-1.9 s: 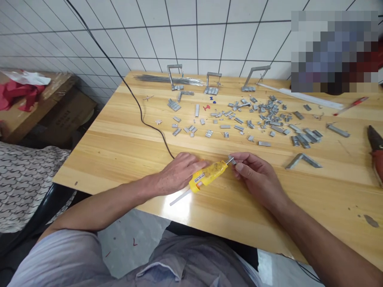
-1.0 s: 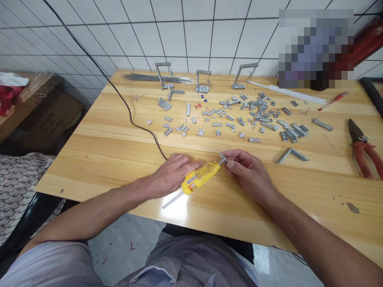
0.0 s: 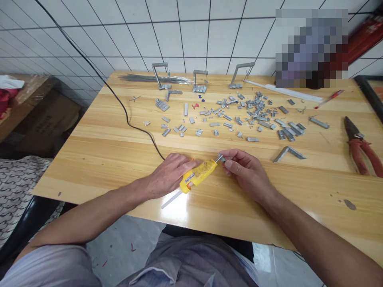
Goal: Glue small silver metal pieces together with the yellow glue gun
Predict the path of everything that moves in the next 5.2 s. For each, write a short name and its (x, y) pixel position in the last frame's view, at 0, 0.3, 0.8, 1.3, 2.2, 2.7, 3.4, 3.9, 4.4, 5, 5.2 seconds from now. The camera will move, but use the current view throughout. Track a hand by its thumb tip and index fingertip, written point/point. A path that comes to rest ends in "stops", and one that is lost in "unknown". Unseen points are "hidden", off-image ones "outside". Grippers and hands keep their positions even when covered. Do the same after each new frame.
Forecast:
yellow glue gun: (197, 175) (197, 174) (197, 172) (197, 173) (135, 124) (137, 128) stops
small silver metal piece: (221, 158) (221, 157) (222, 158) (222, 158) (220, 161) (217, 163) (216, 163) (216, 163) (215, 164) stops
small ridged silver metal piece: (199, 132) (199, 132) (199, 132) (199, 132) (199, 132) (199, 132) hidden hidden (182, 129) (191, 145) (194, 159)
small square silver metal piece: (216, 132) (216, 132) (216, 132) (216, 132) (216, 132) (216, 132) (199, 132) (196, 138) (194, 142) stops
left hand: (190, 175)/(202, 162) (190, 174)/(201, 162) (191, 174)/(201, 161) (191, 174)/(201, 162) (130, 135)/(134, 121) (122, 141)/(130, 124) (192, 131)/(197, 127) (193, 140)/(194, 141) (179, 131)/(180, 127) (187, 147)/(191, 148) (187, 169)/(191, 168)
right hand: (223, 161)/(219, 155) (223, 160)/(219, 155) (224, 161)/(221, 155) (223, 161)/(220, 156) (220, 167)/(218, 158) (219, 168)/(216, 161) (216, 169)/(214, 162) (217, 168)/(214, 162) (216, 169)/(214, 162) stops

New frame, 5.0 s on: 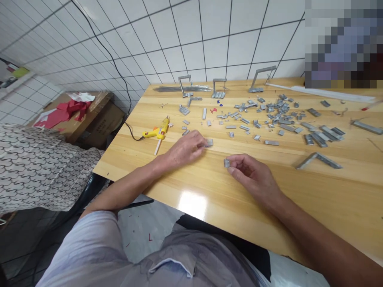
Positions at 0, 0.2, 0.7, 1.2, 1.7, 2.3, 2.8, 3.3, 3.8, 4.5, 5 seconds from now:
small silver metal piece: (227, 163) (225, 164) (226, 165) (226, 165) (222, 168) stops
small ridged silver metal piece: (206, 143) (207, 157) (210, 162) (213, 165) (212, 165) stops
left hand: (202, 146)/(206, 147) (201, 166)/(205, 165) (211, 162)/(217, 160) (212, 167)/(215, 164) (215, 168)/(216, 166) (216, 169)/(217, 168) (215, 170)/(218, 164) (217, 169)/(218, 168) (215, 170)/(219, 163) (216, 169)/(218, 166) (215, 169)/(217, 166)

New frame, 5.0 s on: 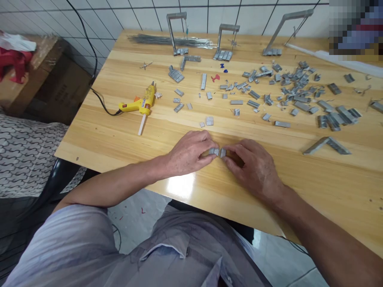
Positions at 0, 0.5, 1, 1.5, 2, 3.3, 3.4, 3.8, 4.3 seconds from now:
small ridged silver metal piece: (214, 151) (213, 151) (214, 152) (214, 151) (214, 150) (208, 157) (208, 157) (217, 160) (221, 162)
left hand: (216, 153)/(218, 150) (215, 153)/(216, 150) (215, 155)/(218, 150) (214, 153)/(217, 150) (214, 154)/(217, 150) (206, 157)/(213, 149) (207, 159)/(210, 153) (216, 160)/(214, 160) (218, 166)/(218, 165)
right hand: (226, 155)/(224, 151) (228, 155)/(226, 151) (227, 156)/(222, 150) (228, 155)/(224, 149) (231, 153)/(226, 148) (234, 154)/(230, 155) (232, 155)/(229, 156) (227, 159)/(225, 157) (224, 164)/(216, 162)

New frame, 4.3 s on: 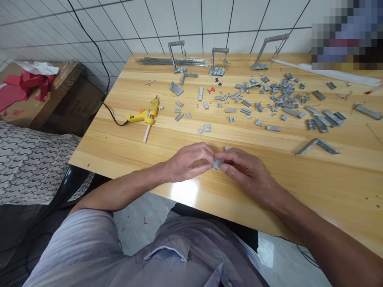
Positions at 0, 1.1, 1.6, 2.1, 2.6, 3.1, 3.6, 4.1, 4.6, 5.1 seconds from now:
yellow glue gun: (151, 113) (150, 112) (146, 106) (207, 143) (200, 149) (200, 152) (199, 152) stops
small ridged silver metal piece: (217, 163) (226, 155) (229, 152) (237, 141) (235, 143) (234, 146) (234, 147) stops
left hand: (214, 167)/(214, 166) (147, 118)/(147, 108) (148, 116)/(145, 106) (202, 148)/(210, 137) (199, 155)/(206, 144) (198, 157)/(204, 149) (198, 158)/(205, 149) (197, 158)/(205, 150) (196, 159)/(205, 151) (195, 159)/(202, 152)
right hand: (220, 166)/(213, 163) (227, 159)/(224, 155) (228, 156)/(226, 150) (237, 146)/(235, 140) (235, 146)/(234, 141) (235, 148)/(232, 141) (235, 149)/(232, 144) (234, 150)/(231, 145) stops

